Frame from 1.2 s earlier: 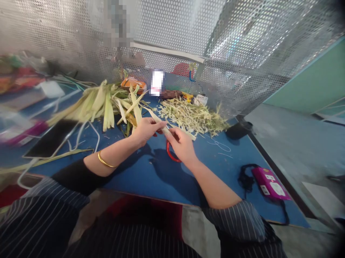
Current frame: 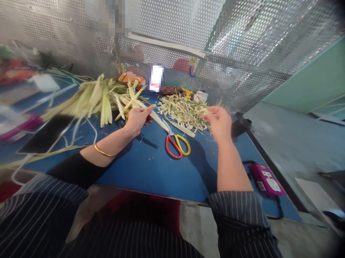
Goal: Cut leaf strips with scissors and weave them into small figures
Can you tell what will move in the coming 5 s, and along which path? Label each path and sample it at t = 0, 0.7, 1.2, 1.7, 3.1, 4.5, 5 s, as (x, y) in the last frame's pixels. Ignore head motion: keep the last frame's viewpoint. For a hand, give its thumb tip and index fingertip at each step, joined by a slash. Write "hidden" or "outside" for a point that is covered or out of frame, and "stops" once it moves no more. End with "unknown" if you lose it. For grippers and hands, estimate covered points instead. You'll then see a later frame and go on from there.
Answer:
red and yellow scissors: (174, 141) (174, 141) (172, 138) (174, 130) (169, 139) (176, 152) (176, 152)
pale corn husk strip: (157, 119) (167, 126) (160, 118) (144, 118) (143, 126) (175, 156) (173, 157)
left hand: (154, 106)/(152, 116) (173, 129)/(171, 125) (161, 118)/(159, 122) (152, 108)/(152, 112) (155, 107)/(154, 108) (174, 136)/(174, 133) (173, 132)/(172, 135)
right hand: (208, 113)/(210, 110) (174, 130)/(174, 133) (177, 146)/(177, 137) (170, 133)/(171, 125) (170, 141)/(172, 136) (173, 131)/(177, 133) (172, 131)/(175, 132)

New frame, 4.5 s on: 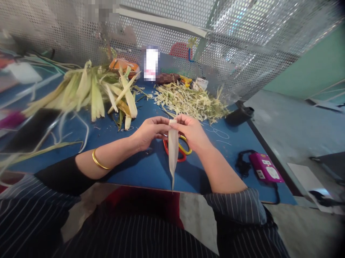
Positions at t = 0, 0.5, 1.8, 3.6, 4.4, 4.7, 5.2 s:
pale corn husk strip: (173, 149) (172, 150) (168, 145) (159, 131) (147, 138) (142, 133) (151, 133)
second pale corn husk strip: (169, 114) (169, 114) (169, 114) (169, 114) (180, 120) (181, 111) (156, 140)
left hand: (172, 128)/(172, 125) (171, 124)/(169, 127) (169, 119)/(167, 125) (159, 110)/(158, 114) (165, 115)/(163, 121) (163, 111)/(160, 115) (172, 133)/(169, 134)
right hand: (170, 123)/(175, 125) (170, 123)/(173, 124) (168, 124)/(170, 126) (188, 116)/(189, 120) (190, 126)/(193, 128) (197, 111)/(195, 110) (179, 125)/(177, 125)

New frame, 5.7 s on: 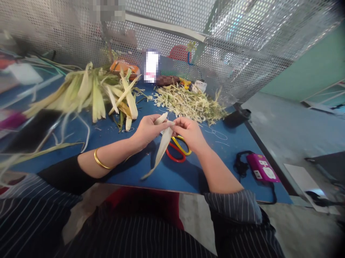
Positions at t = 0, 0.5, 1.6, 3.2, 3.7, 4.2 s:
pale corn husk strip: (154, 125) (155, 124) (155, 123) (138, 128) (137, 126) (148, 113)
second pale corn husk strip: (162, 148) (169, 151) (167, 152) (156, 129) (154, 129) (158, 136)
left hand: (172, 123)/(168, 126) (170, 123)/(168, 128) (169, 121)/(164, 129) (151, 106)/(148, 111) (155, 103)/(151, 109) (163, 109)/(161, 115)

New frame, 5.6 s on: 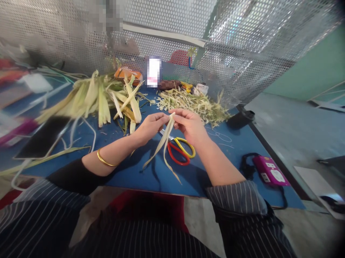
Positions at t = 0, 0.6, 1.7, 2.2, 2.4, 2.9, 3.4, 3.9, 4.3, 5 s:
pale corn husk strip: (151, 130) (152, 135) (160, 131) (160, 131) (177, 113) (168, 114) (151, 116) (149, 118) (165, 124) (161, 130)
second pale corn husk strip: (165, 138) (167, 140) (165, 142) (161, 134) (177, 113) (168, 114) (151, 116) hidden hidden hidden
left hand: (171, 116)/(169, 125) (170, 120)/(172, 121) (171, 118)/(174, 123) (175, 127)/(171, 133) (170, 118)/(163, 126) (170, 115)/(175, 123) (154, 108)/(153, 109) (161, 109)/(162, 118) (172, 126)/(170, 135) (170, 130)/(169, 138)
right hand: (174, 116)/(172, 112) (176, 114)/(178, 113) (173, 116)/(173, 116) (172, 118)/(171, 118) (196, 104)/(196, 105) (183, 118)/(179, 116) (160, 142)/(152, 141) (167, 124)/(166, 119) (171, 121)/(172, 121) (171, 124)/(171, 126)

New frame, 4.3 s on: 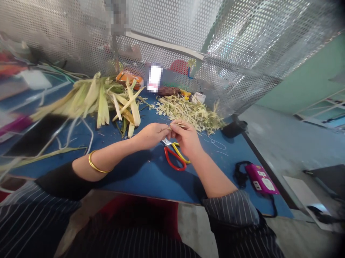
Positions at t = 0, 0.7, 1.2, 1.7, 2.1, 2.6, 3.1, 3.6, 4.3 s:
red and yellow scissors: (173, 153) (173, 153) (173, 153) (173, 153) (173, 153) (173, 153) (173, 153) (173, 153) (185, 159)
pale corn husk strip: (164, 129) (160, 135) (149, 139) (150, 140) (150, 140) (154, 144) (144, 138) (141, 132) (137, 131)
thin white thread: (218, 144) (218, 144) (216, 142) (215, 141) (215, 141) (177, 138) (177, 132) (177, 134) (168, 130)
left hand: (171, 130)/(169, 139) (169, 135)/(168, 142) (163, 122)/(164, 127) (166, 125)/(166, 130) (165, 124)/(165, 129) (174, 133)/(172, 139) (164, 125)/(162, 130) (158, 122)/(157, 126) (155, 118)/(155, 122)
right hand: (171, 126)/(172, 126) (170, 129)/(170, 131) (216, 137)/(216, 138) (215, 133)/(215, 134) (218, 129)/(217, 131) (176, 136)/(177, 137) (191, 135)/(190, 135) (211, 127)/(212, 125) (185, 160)/(179, 159)

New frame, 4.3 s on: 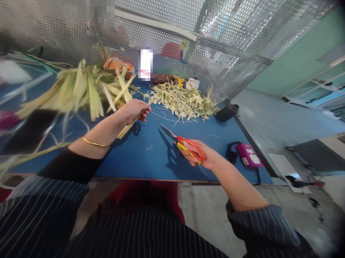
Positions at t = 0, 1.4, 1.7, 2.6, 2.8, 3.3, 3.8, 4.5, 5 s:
red and yellow scissors: (182, 143) (173, 150) stops
pale corn husk strip: (134, 121) (134, 123) (136, 124) (142, 124) (141, 124) (140, 121) (146, 128) (151, 121) (143, 124)
thin white thread: (164, 118) (172, 122) (175, 122) (159, 123) (160, 114) (166, 110) (164, 109) (163, 115) (162, 122)
left hand: (150, 107)/(150, 111) (151, 108)/(152, 111) (153, 109)/(153, 111) (159, 110)/(157, 114) (158, 110)/(158, 114) (153, 103)/(155, 108) (160, 111)/(162, 115) (162, 118)/(162, 121) (157, 123)/(158, 128)
right hand: (182, 144)/(176, 144) (180, 140)/(179, 142) (182, 122)/(182, 123) (159, 118)/(156, 115) (161, 114)/(161, 116) (173, 107)/(173, 111) (167, 114)/(166, 115) (170, 114)/(170, 117) (166, 116)/(165, 119)

